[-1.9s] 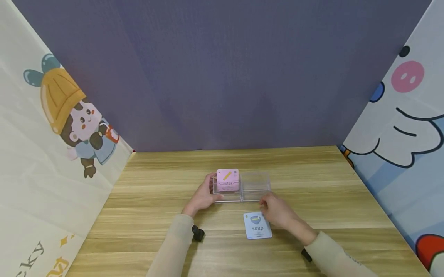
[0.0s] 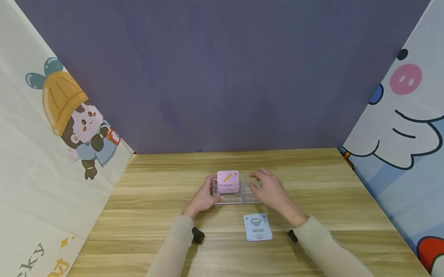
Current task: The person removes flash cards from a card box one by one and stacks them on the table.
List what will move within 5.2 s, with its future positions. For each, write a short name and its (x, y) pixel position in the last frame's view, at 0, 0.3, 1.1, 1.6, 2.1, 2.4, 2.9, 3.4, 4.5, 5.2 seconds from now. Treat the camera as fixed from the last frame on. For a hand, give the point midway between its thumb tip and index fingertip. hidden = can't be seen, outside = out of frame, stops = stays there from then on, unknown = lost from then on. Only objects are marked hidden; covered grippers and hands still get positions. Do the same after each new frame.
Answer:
right hand: (251, 182) (249, 179) (245, 172) (242, 171) (239, 170) (238, 171) (235, 171) (234, 174) (236, 173) (237, 169)

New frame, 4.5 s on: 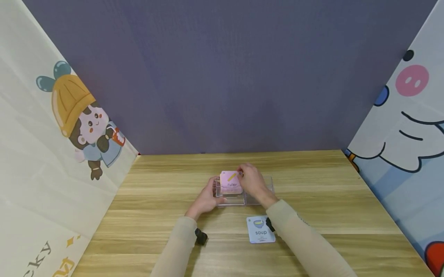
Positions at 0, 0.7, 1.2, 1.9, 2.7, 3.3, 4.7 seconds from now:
pink ruler flash card: (231, 182) (232, 177) (233, 175) (237, 176) (241, 178) (241, 180) (251, 192)
right hand: (239, 174) (240, 170) (241, 168) (245, 167) (249, 168) (250, 170) (261, 183)

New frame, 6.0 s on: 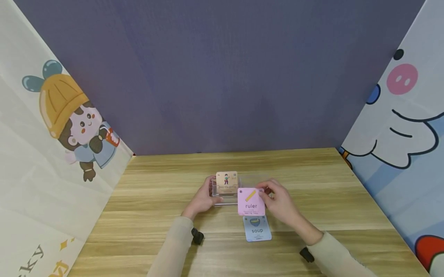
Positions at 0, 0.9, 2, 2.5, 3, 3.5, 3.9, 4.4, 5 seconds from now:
pink ruler flash card: (251, 202) (253, 211) (256, 222) (257, 226) stops
right hand: (261, 193) (262, 203) (263, 212) (263, 216) (263, 217) (262, 218) (263, 217) (264, 206) (261, 195)

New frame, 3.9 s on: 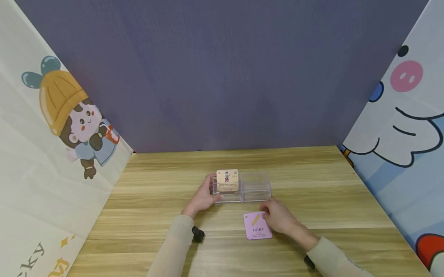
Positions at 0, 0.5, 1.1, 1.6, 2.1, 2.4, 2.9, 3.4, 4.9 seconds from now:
right hand: (264, 216) (265, 204) (262, 194) (258, 187) (254, 183) (252, 180) (248, 175) (245, 171) (239, 166)

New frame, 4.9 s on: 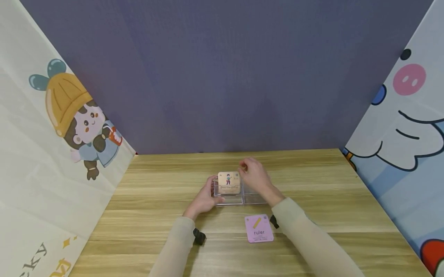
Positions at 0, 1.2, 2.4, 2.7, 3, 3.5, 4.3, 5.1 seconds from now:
peach "play the guitar" flash card: (229, 182) (228, 183) (229, 182) (229, 184) (225, 190) (227, 188) (230, 189) (236, 192)
right hand: (241, 168) (234, 175) (236, 174) (235, 176) (232, 183) (234, 181) (236, 181) (244, 183)

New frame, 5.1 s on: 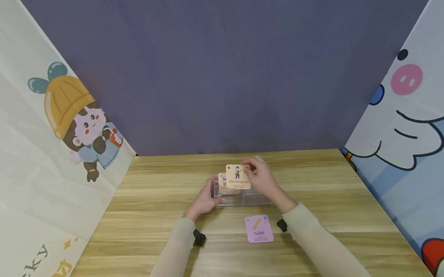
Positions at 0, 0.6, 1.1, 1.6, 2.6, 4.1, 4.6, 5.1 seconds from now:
peach "play the guitar" flash card: (238, 177) (240, 180) (241, 182) (245, 185) (251, 191) (259, 207) (259, 211) (259, 217)
right hand: (245, 168) (247, 170) (249, 173) (253, 175) (259, 182) (267, 197) (266, 201) (266, 207)

